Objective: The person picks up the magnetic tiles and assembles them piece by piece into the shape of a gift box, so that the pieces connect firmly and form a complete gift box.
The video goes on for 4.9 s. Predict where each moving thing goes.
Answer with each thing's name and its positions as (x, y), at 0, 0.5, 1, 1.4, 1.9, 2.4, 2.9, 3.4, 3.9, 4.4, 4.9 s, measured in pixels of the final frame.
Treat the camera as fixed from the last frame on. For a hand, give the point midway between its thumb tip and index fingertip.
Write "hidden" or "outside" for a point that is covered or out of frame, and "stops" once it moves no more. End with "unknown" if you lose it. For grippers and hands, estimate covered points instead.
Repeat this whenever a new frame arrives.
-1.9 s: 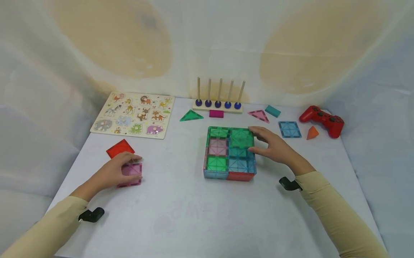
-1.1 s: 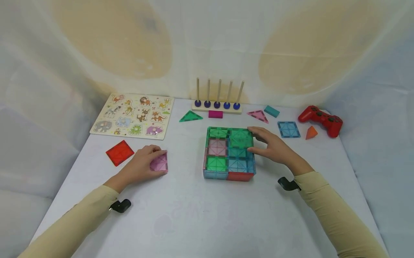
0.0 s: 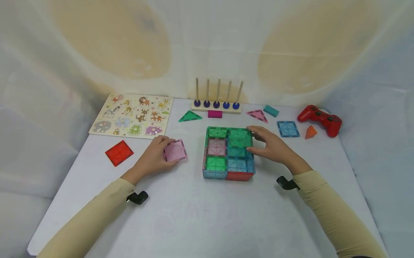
pink square magnetic tile: (175, 150) (195, 134) (216, 135) stops
left hand: (178, 151) (199, 134) (218, 134) (221, 137) (220, 136) (218, 136) (218, 136) (213, 135) stops

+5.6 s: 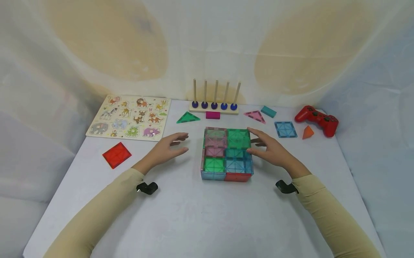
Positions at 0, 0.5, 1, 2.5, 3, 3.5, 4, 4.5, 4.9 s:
red square magnetic tile: (117, 156) (117, 156) (118, 155) (150, 156) (152, 157) (153, 157) (176, 154) (210, 156) (215, 160)
left hand: (189, 142) (161, 145) (124, 148) (156, 155) (150, 158) (153, 159) (175, 156) (209, 157) (215, 160)

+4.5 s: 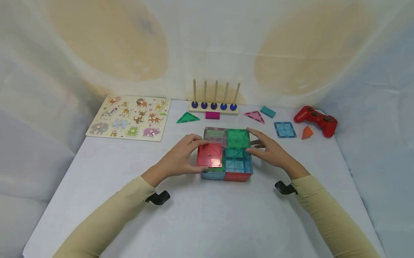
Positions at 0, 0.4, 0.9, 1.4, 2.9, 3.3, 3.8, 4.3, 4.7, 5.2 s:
blue square magnetic tile: (285, 130) (285, 130) (285, 130) (285, 130) (285, 130) (285, 130) (285, 130) (284, 129) (283, 131) (278, 140)
left hand: (209, 156) (214, 160) (212, 160) (211, 160) (208, 147) stops

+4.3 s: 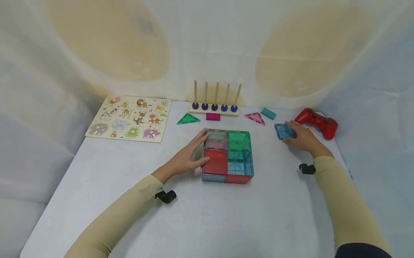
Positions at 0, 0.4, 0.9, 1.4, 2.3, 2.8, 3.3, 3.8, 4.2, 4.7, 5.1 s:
blue square magnetic tile: (285, 131) (284, 132) (279, 142) (275, 154) (276, 151) (263, 155) (247, 163) (240, 162) stops
right hand: (285, 131) (281, 134) (276, 143) (274, 156) (277, 153) (263, 157) (248, 164) (240, 166) (242, 164) (246, 160) (247, 158)

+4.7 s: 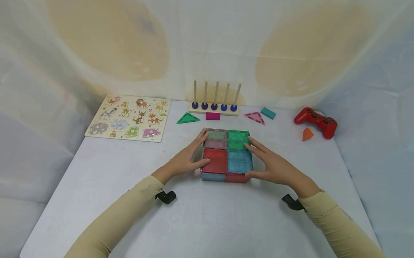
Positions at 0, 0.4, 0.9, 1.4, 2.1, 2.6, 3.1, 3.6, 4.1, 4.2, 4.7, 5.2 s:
pink square magnetic tile: (216, 139) (216, 139) (215, 138) (206, 133) stops
red square magnetic tile: (215, 161) (215, 161) (213, 160) (204, 154) stops
blue square magnetic tile: (240, 161) (240, 161) (239, 161) (230, 155) stops
multicolored magnetic tile box: (228, 154) (228, 154) (226, 154) (217, 149) stops
pink triangular magnetic tile: (255, 117) (255, 117) (255, 117) (255, 117) (255, 117) (254, 116) (254, 131) (256, 139) (257, 139) (257, 139) (260, 143) (253, 130)
left hand: (210, 146) (209, 147) (207, 145) (198, 140) stops
right hand: (245, 160) (247, 157) (247, 157) (237, 151) (259, 126) (259, 122) (261, 137) (262, 141) (259, 138) (259, 139) (263, 140) (258, 128)

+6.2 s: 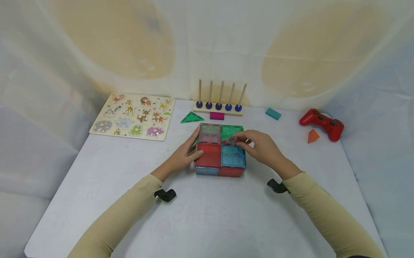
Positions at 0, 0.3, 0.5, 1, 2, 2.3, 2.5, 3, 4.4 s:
left hand: (202, 138) (203, 138) (203, 138) (201, 139) (188, 119) (189, 116) (191, 118) (189, 118) (189, 114)

